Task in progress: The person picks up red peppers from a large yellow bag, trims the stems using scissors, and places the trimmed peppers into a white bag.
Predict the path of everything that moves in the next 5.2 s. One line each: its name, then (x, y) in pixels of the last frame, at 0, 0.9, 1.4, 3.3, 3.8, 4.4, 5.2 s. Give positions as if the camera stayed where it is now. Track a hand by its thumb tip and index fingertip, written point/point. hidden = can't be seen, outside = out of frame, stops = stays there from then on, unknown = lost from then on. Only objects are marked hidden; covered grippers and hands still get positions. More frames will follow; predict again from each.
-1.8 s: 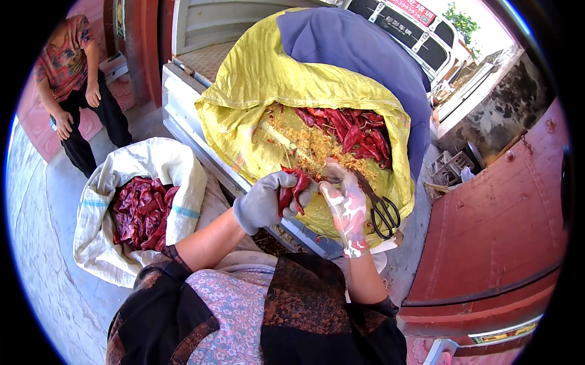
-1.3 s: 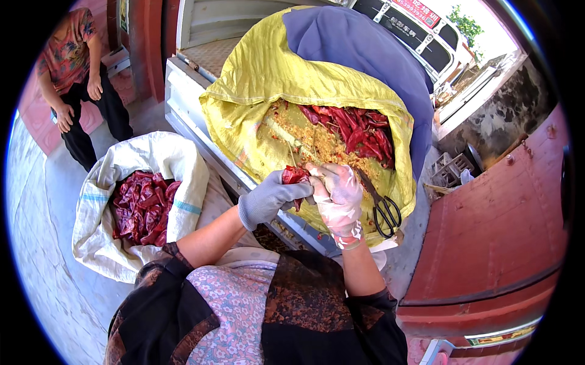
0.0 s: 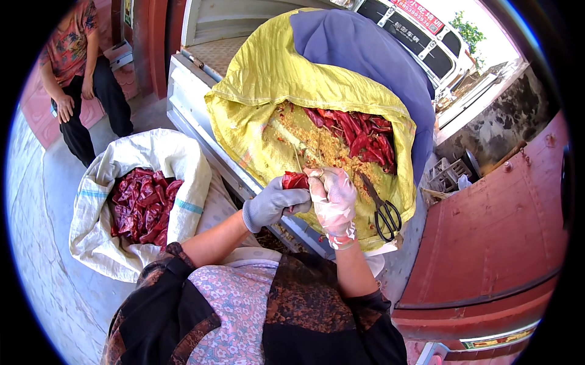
bunch of dried red peppers: (294, 182) (279, 176) (140, 167) hidden hidden hidden hidden
bunch of dried red peppers: hidden hidden hidden (303, 184) (305, 191) (304, 185) (290, 181)
left hand: (307, 189)/(303, 203) (290, 180)/(293, 189) (148, 166)/(148, 170) (315, 190)/(315, 182) (314, 196)/(314, 200) (307, 192)/(308, 199) (297, 192)/(296, 191)
right hand: (311, 180)/(311, 176) (316, 185)/(314, 182) (347, 144)/(362, 140) (312, 183)/(316, 166) (312, 189)/(309, 177) (320, 173)/(310, 167) (365, 154)/(363, 152)

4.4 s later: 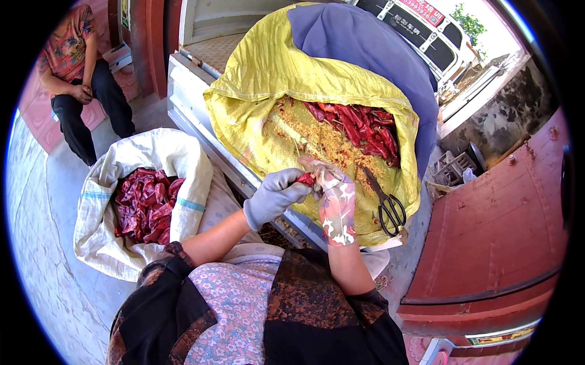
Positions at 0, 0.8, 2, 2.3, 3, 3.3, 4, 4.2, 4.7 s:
black-handled scissors: (385, 200) (385, 200) (385, 200) (383, 199) (397, 206) (384, 206) (331, 222) (338, 220) (344, 195)
bunch of dried red peppers: (304, 180) (291, 176) (301, 159) (295, 165) (286, 175) (282, 173) (291, 175) (288, 176) (271, 158)
left hand: (308, 187)/(309, 194) (298, 187)/(297, 186) (311, 165)/(318, 170) (301, 167)/(311, 172) (292, 178)/(297, 187) (287, 176)/(299, 180) (301, 186)/(310, 169) (299, 186)/(304, 185) (280, 163)/(289, 168)
right hand: (320, 167)/(311, 162) (368, 148)/(366, 146) (310, 165)/(314, 148) (388, 210)/(393, 194) (389, 217)/(399, 216) (386, 222)/(371, 217) (359, 221)/(327, 242) (345, 223)/(327, 230) (340, 221)/(357, 206)

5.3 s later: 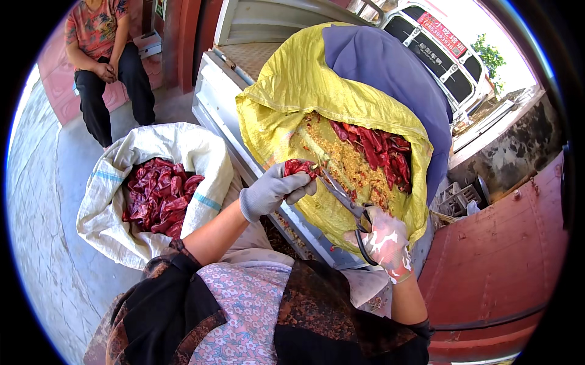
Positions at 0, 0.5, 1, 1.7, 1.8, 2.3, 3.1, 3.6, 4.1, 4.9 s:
black-handled scissors: (355, 210) (359, 216) (360, 217) (349, 216) (349, 221) (339, 231) (343, 211) (341, 213) (339, 216) (389, 217)
bunch of dried red peppers: (299, 169) (299, 175) (301, 176) (298, 183) (299, 182) (300, 180) (298, 180) (297, 183) (293, 185) (296, 201)
left hand: (307, 175)/(319, 175) (305, 174)/(322, 176) (308, 178)/(317, 187) (307, 189)/(303, 201) (308, 187)/(308, 200) (307, 197)/(311, 199) (305, 193)/(295, 207) (304, 203)/(308, 206) (302, 194)/(296, 204) (303, 205)/(311, 212)
right hand: (345, 240)/(365, 217) (350, 241)/(371, 224) (350, 243)/(369, 227) (342, 238)/(363, 227) (338, 242)/(355, 234) (355, 243)/(325, 261) (333, 246)/(358, 213) (331, 240)/(357, 221) (328, 236)/(354, 226) (382, 227)/(397, 229)

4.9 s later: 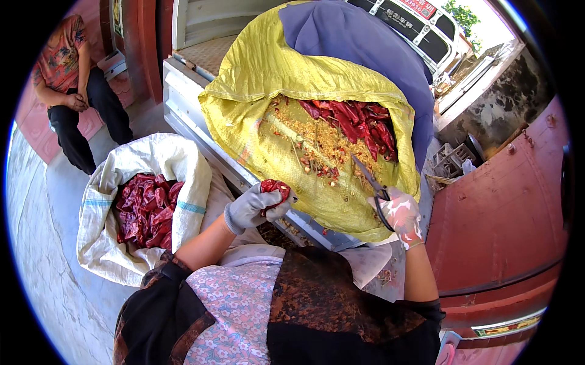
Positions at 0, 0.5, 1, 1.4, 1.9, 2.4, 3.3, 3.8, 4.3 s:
black-handled scissors: (378, 190) (403, 205) (403, 205) (403, 205) (403, 205) (403, 205) (403, 205) (403, 205) (391, 195)
bunch of dried red peppers: (273, 191) (277, 191) (287, 182) (285, 181) (281, 176) (290, 154) (305, 172) stops
left hand: (280, 193)/(291, 199) (283, 201)/(291, 199) (300, 184)/(297, 195) (299, 183)/(298, 191) (294, 176)/(297, 183) (307, 155)/(316, 155) (315, 175)/(326, 164) (316, 179)/(321, 177) (316, 180)/(327, 177)
right hand: (373, 201)/(389, 201) (394, 184)/(399, 186) (374, 148)/(378, 148) (370, 145)/(378, 137) (372, 148)/(380, 136) (319, 183)/(316, 162) (373, 193)/(373, 178) (316, 181)/(324, 171) (396, 207)/(404, 198)

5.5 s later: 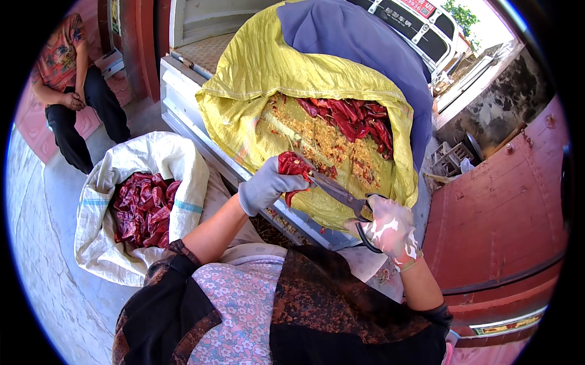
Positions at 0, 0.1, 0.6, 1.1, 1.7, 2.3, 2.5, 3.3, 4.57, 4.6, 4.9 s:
black-handled scissors: (355, 204) (355, 204) (354, 204) (339, 208) (357, 201) (355, 197) (346, 196) (325, 193) (324, 184) (324, 184) (318, 187)
bunch of dried red peppers: (292, 168) (294, 168) (292, 168) (300, 182) (286, 165) (285, 162) (279, 158) (268, 150) (276, 160) (276, 160) (272, 164)
left hand: (303, 186)/(308, 167) (304, 187)/(309, 168) (303, 186)/(308, 172) (309, 195)/(313, 187) (296, 178)/(299, 163) (297, 176)/(298, 159) (293, 170)/(292, 158) (279, 153)/(275, 167) (285, 166)/(283, 181) (284, 167)/(283, 181) (281, 171)/(282, 174)
right hand: (347, 228)/(373, 212) (348, 224)/(372, 211) (349, 223)/(376, 210) (331, 225)/(335, 228) (347, 227)/(379, 212) (350, 223)/(378, 206) (341, 216)/(370, 206) (315, 209)/(335, 207) (308, 216)/(341, 193) (308, 216)/(341, 193) (306, 215)/(336, 197)

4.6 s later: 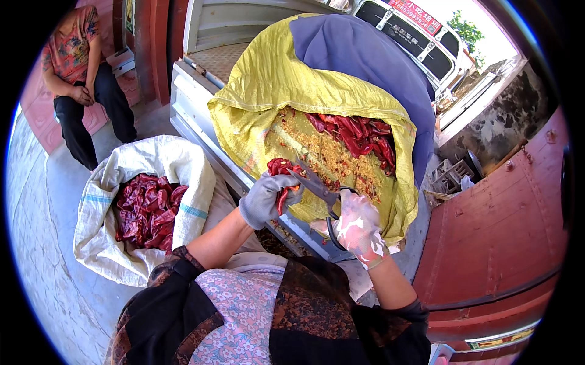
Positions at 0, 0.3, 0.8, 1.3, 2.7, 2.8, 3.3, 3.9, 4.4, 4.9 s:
black-handled scissors: (329, 197) (323, 200) (312, 214) (321, 215) (385, 201) stops
bunch of dried red peppers: (283, 172) (279, 176) (268, 190) (268, 190) (184, 191) (177, 194) hidden hidden hidden hidden
left hand: (291, 179)/(289, 192) (288, 183)/(289, 186) (279, 195)/(278, 200) (276, 194)/(277, 187) (190, 189)/(194, 179) (181, 190)/(185, 181) (151, 196)/(151, 191) (167, 202)/(162, 190) (177, 216)/(172, 207) (230, 184)/(238, 177)
right hand: (311, 227)/(344, 207) (309, 226)/(339, 210) (302, 229)/(327, 222) (310, 235)/(336, 224) (286, 184)/(283, 165) (298, 192)/(288, 177) (299, 180)/(304, 156) (333, 129)/(329, 111) (350, 146)/(349, 142) (385, 133)/(382, 126)

